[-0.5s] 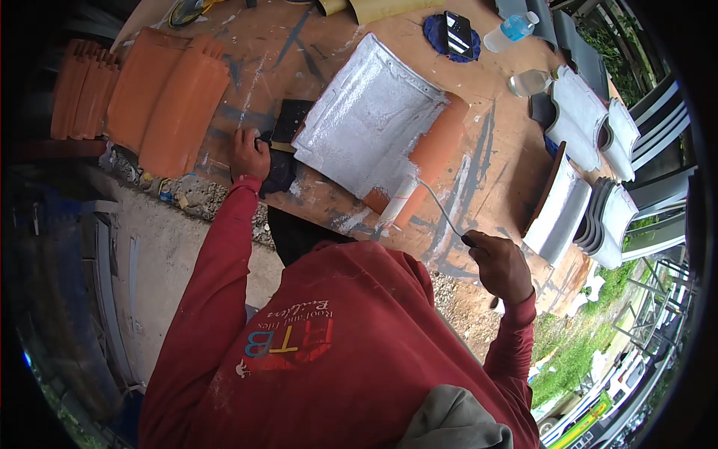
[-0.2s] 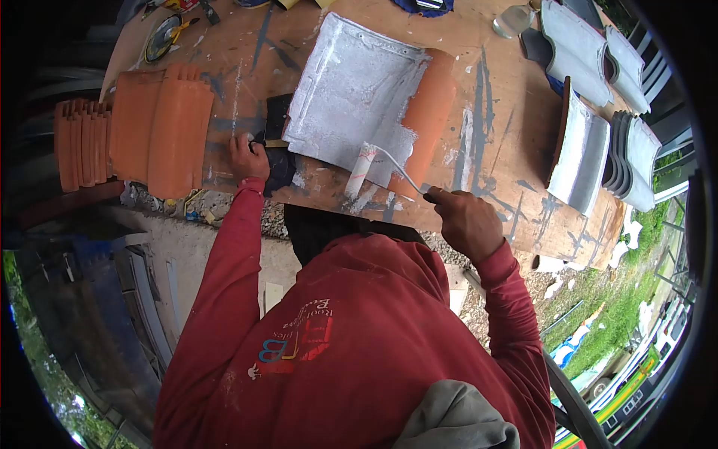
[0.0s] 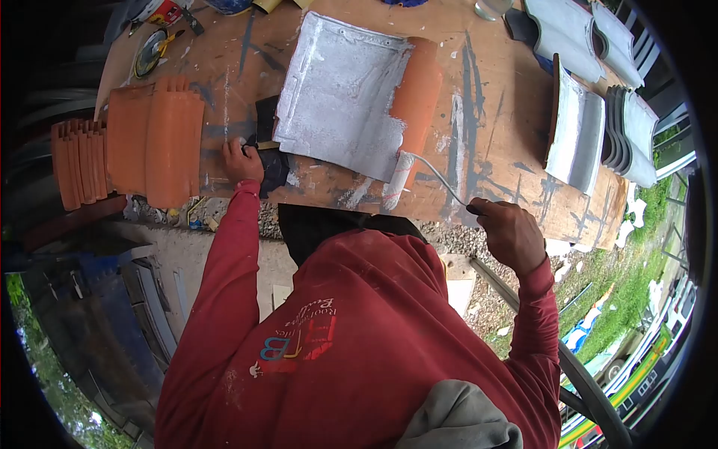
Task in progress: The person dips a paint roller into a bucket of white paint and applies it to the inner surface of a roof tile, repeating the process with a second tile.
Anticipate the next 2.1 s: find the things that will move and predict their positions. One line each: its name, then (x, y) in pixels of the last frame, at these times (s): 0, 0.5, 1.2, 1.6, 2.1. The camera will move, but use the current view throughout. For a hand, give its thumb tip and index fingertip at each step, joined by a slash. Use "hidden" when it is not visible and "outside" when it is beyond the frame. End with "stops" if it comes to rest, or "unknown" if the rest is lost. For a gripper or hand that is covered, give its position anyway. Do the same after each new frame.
small paint roller with black handle: (432, 172) (423, 105) (386, 88) (383, 76) (396, 72)
right hand: (488, 216)/(476, 205) (417, 169)/(423, 147) (386, 128)/(376, 124) (378, 106)/(374, 103) (399, 111)/(396, 98)

